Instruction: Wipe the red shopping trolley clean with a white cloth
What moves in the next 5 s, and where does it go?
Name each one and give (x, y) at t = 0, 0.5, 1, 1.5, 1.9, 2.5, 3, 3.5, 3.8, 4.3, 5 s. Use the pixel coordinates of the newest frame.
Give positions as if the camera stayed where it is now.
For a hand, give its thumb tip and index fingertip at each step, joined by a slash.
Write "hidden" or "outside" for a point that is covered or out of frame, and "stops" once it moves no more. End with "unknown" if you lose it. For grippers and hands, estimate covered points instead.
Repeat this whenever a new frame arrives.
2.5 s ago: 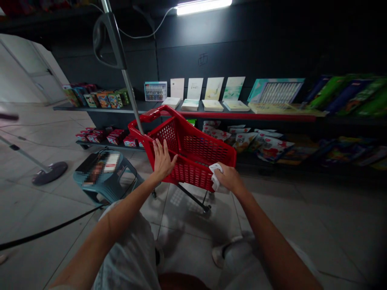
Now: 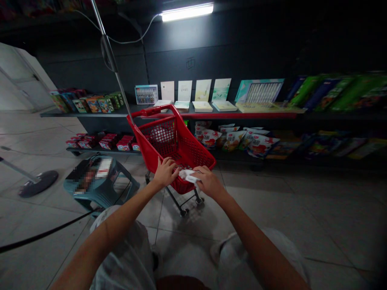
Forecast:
white cloth: (189, 176) (194, 173) (203, 159) (187, 175) (195, 173) (183, 176) (206, 158) (214, 156) (218, 154) (220, 158) (214, 167)
left hand: (179, 169)/(179, 168) (179, 169)/(178, 169) (179, 169)/(178, 169) (178, 169)/(178, 170) (180, 169)/(179, 171) (176, 169)/(175, 171) (178, 168)/(176, 170) (189, 178)/(186, 177) (197, 186)/(191, 180) (205, 181)/(199, 177) (201, 181)/(196, 178)
right hand: (198, 180)/(189, 176) (198, 177)/(194, 174) (210, 160)/(207, 157) (189, 176)/(184, 176) (200, 169)/(199, 172) (182, 180)/(183, 184) (214, 164)/(211, 152) (220, 161)/(220, 156) (223, 159)/(224, 155) (220, 168)/(223, 157) (211, 168)/(209, 169)

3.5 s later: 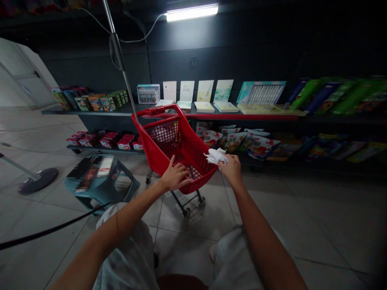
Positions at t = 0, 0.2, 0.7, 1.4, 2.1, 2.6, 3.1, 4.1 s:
red shopping trolley: (175, 151) (175, 150) (173, 150) (168, 148) (170, 149) (168, 147) (169, 149) (173, 153)
white cloth: (216, 156) (219, 154) (222, 158) (215, 167) (209, 181) (199, 191) (203, 180) (211, 157)
left hand: (191, 178)/(188, 176) (199, 185)/(192, 179) (206, 181)/(201, 176) (203, 181)/(198, 178) (200, 183)/(194, 181) (200, 183)/(194, 181) (200, 183)/(193, 181) (196, 193)/(187, 191)
right hand: (221, 161)/(221, 156) (225, 159)/(225, 155) (221, 168)/(224, 157) (212, 168)/(211, 169) (207, 173)/(205, 181) (199, 182)/(195, 188) unknown

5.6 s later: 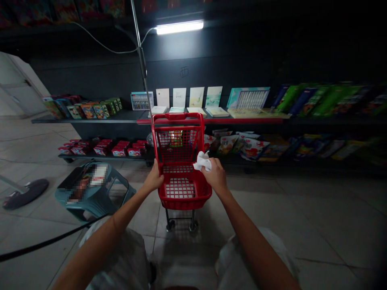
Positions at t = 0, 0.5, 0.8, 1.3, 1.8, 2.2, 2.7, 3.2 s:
red shopping trolley: (180, 164) (183, 168) (183, 168) (181, 169) (182, 170) stops
white cloth: (202, 162) (204, 158) (203, 155) (200, 157) (193, 146) (188, 142) (179, 145) (186, 149)
left hand: (163, 175)/(156, 157) (162, 181)/(159, 162) (163, 173)/(156, 158) (160, 158)/(153, 145) (163, 160)/(155, 145) (162, 164)/(156, 146) stops
right hand: (204, 166)/(205, 162) (206, 162)/(206, 157) (204, 160)/(205, 154) (202, 163)/(202, 158) (196, 151)/(195, 145) (189, 145)/(192, 142) (182, 149)/(184, 145) (183, 159)/(186, 150)

